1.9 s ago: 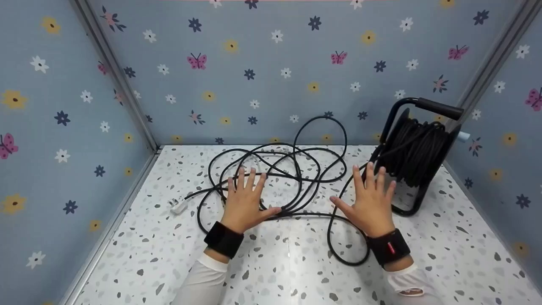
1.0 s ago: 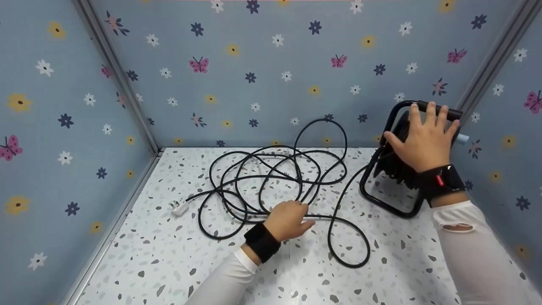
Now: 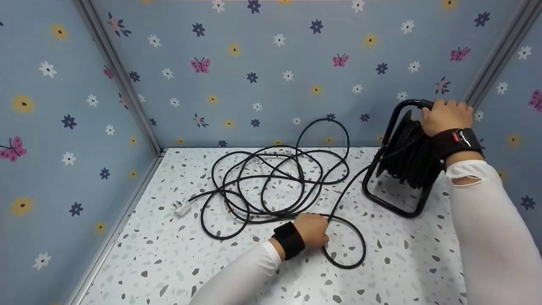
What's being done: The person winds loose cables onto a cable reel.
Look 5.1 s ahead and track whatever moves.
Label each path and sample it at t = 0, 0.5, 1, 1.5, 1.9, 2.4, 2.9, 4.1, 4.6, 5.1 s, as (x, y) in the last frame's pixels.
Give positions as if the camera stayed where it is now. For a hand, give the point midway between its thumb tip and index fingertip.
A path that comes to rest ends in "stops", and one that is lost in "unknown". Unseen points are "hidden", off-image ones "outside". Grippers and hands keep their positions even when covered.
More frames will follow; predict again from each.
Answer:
black cable reel: (413, 157) (413, 157) (405, 162) (390, 167) (385, 168) stops
left hand: (315, 232) (289, 216) (263, 193) (251, 181) (240, 179) (238, 179) (234, 180) (228, 180) (235, 181) (262, 187)
right hand: (426, 101) (424, 102) (418, 110) (397, 118) (386, 120) (386, 123) (399, 125) (416, 159) (427, 165) (428, 182)

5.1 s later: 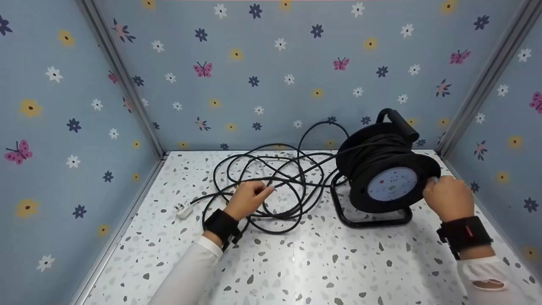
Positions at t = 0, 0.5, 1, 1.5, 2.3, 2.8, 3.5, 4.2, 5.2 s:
left hand: (263, 189) (272, 178) (255, 169) (227, 179) (224, 191) (225, 192) (211, 195) (221, 192) (262, 186)
right hand: (429, 184) (429, 187) (426, 189) (417, 198) (383, 214) (359, 213) (350, 191) (387, 166) (429, 176)

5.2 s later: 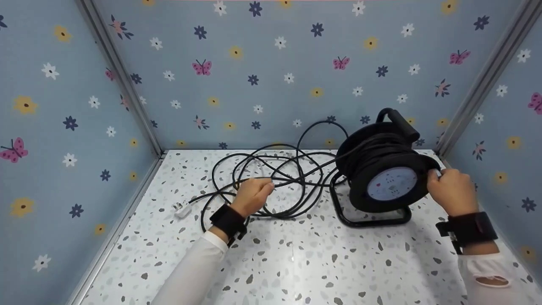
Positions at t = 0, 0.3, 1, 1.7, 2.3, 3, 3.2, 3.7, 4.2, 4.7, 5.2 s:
black cable with white plug: (277, 179) (274, 174) (272, 178) (270, 179) (259, 177) (273, 178) stops
left hand: (261, 185) (276, 183) (310, 180) (336, 174) (281, 182) (252, 164) (237, 142) (224, 128) (210, 160) (194, 157) (188, 174)
right hand: (428, 176) (427, 185) (402, 206) (381, 214) (374, 214) (374, 216) (374, 216) (374, 214) (374, 214) (375, 217) (365, 213)

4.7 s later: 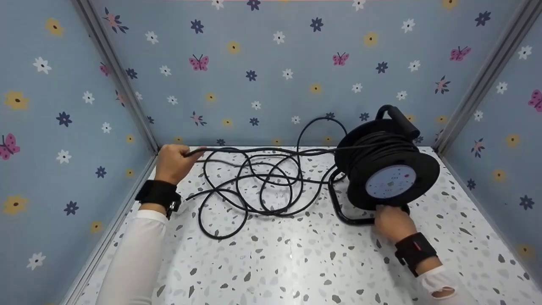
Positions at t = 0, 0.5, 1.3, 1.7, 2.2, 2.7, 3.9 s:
black cable with white plug: (268, 175) (268, 176) (268, 175) (269, 175) (272, 175) (253, 171) (267, 176)
left hand: (191, 153) (185, 171) (209, 162) (229, 166) (257, 166) (281, 170) (327, 167)
right hand: (374, 214) (364, 210) (346, 196) (352, 186) (373, 170) (399, 162) (427, 178)

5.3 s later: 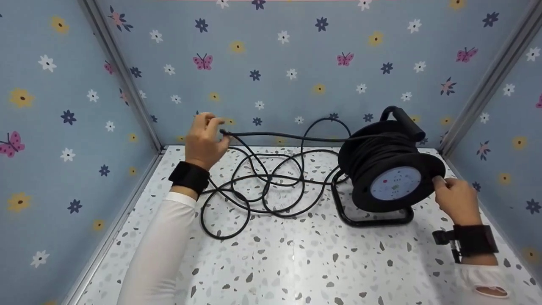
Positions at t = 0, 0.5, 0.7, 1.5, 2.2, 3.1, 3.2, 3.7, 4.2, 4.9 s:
black cable with white plug: (270, 175) (270, 176) (270, 175) (268, 177) (269, 176) (270, 176) (270, 176) (277, 176) (255, 176) (269, 178)
left hand: (219, 124) (225, 153) (212, 158) (180, 156) (200, 171) (238, 175) (242, 175) (264, 179) (284, 176) (321, 171)
right hand: (432, 182) (431, 184) (430, 186) (426, 188) (402, 206) (367, 210) (364, 209) (355, 200) (354, 189) (383, 165)

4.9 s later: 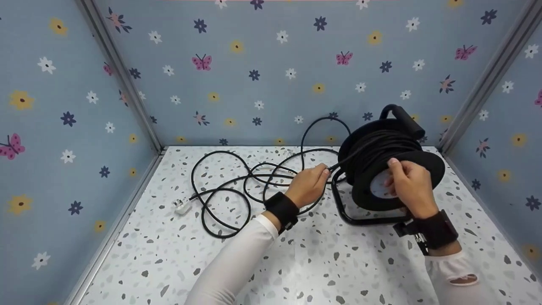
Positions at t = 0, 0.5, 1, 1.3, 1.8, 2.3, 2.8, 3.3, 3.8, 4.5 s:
left hand: (322, 170) (341, 167) (337, 176) (312, 195) (276, 207) (241, 145) (234, 169) (198, 156) (184, 153) (209, 168)
right hand: (383, 163) (403, 157) (403, 157) (404, 158) (404, 158) (407, 158) (410, 157) (416, 158) (423, 163) (424, 185)

